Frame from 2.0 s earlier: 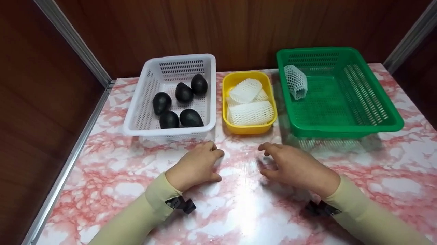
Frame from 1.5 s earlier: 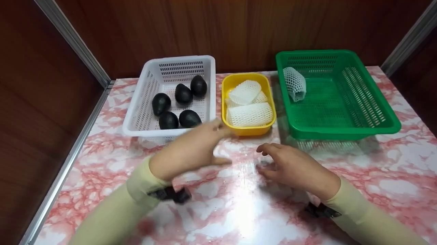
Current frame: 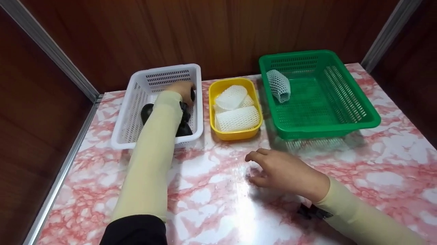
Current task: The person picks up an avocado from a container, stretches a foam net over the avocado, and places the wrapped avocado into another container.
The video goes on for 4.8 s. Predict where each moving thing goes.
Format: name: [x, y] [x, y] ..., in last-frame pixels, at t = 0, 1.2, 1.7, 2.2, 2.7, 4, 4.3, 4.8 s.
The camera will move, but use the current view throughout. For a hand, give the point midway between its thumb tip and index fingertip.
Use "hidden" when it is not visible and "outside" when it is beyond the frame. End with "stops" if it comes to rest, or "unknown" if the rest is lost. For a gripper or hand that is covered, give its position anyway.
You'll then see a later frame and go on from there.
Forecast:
dark avocado: [192, 93] [179, 88] [179, 93] [197, 100] [219, 124] [244, 177] [243, 175] [243, 170]
left hand: [199, 96] [189, 89] [189, 94] [205, 104] [224, 132] [244, 184] [243, 183] [244, 170]
right hand: [253, 168] [252, 166] [253, 165] [254, 163] [257, 161] [264, 156] stops

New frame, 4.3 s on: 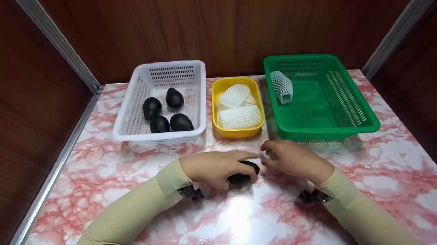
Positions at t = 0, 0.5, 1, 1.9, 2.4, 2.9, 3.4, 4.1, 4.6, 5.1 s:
white foam net sleeve: [234, 95] [234, 95] [234, 95] [234, 95] [234, 95] [234, 95] [238, 96] [237, 89] [237, 84] [228, 133]
left hand: [243, 180] [245, 167] [250, 170] [227, 158] [230, 155] [249, 106] [244, 72] [237, 78] [241, 77] [218, 136]
right hand: [264, 154] [266, 153] [266, 153] [249, 168] [252, 171] stops

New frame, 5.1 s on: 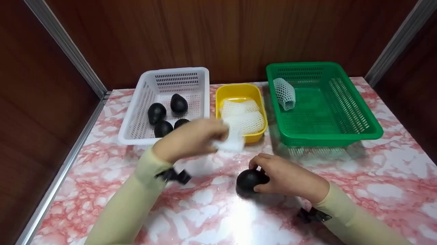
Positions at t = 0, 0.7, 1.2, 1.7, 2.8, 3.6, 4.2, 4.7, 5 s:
dark avocado: [252, 182] [252, 181] [252, 181] [252, 181] [252, 178] [243, 176] [244, 175] [245, 175] [248, 172]
white foam net sleeve: [231, 138] [216, 179] [209, 183] [208, 183] [224, 183] [223, 186] [223, 179] [228, 175] [234, 174]
left hand: [220, 141] [212, 184] [223, 177] [223, 171] [232, 177] [233, 177] [226, 175] [234, 178] [242, 177]
right hand: [257, 178] [256, 178] [256, 178] [256, 177] [258, 177] [246, 173] [246, 172] [246, 173] [249, 171]

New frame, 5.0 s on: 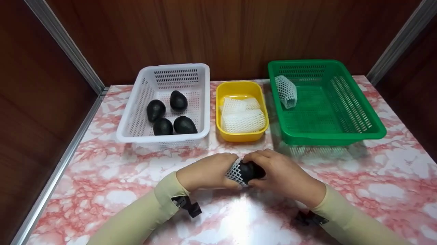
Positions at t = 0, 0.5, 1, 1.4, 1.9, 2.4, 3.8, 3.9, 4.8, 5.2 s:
dark avocado: [249, 171] [248, 174] [248, 175] [247, 171] [248, 174] [247, 175] [249, 175] [249, 176] [244, 179] [244, 179]
white foam net sleeve: [235, 173] [239, 175] [235, 177] [238, 173] [241, 175] [239, 176] [249, 175] [249, 176] [239, 179] [239, 179]
left hand: [242, 176] [250, 177] [232, 179] [236, 176] [246, 179] [236, 178] [251, 176] [252, 176] [215, 174] [216, 173]
right hand: [250, 170] [250, 173] [255, 172] [256, 168] [256, 171] [258, 171] [269, 162] [266, 159] [242, 179] [244, 179]

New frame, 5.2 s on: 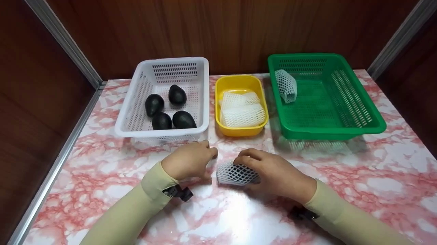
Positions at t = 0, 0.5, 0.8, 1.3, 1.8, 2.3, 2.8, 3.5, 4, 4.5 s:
dark avocado: [243, 174] [252, 151] [259, 140] [258, 140] [256, 148] [248, 153] [286, 112] [300, 90] [307, 81] [307, 85]
white foam net sleeve: [238, 174] [249, 149] [257, 138] [257, 139] [253, 146] [244, 153] [283, 110] [299, 90] [306, 81] [306, 85]
right hand: [243, 173] [257, 139] [267, 128] [267, 128] [255, 145] [248, 158] [289, 110] unknown

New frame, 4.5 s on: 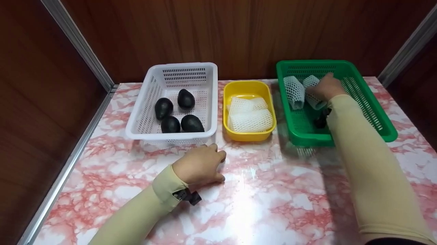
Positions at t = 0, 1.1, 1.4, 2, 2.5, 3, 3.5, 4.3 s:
left hand: [226, 169] [226, 168] [225, 170] [225, 168] [226, 168] [234, 168] [218, 98] [200, 99]
right hand: [324, 78] [274, 97] [259, 139] [261, 162] [261, 166] stops

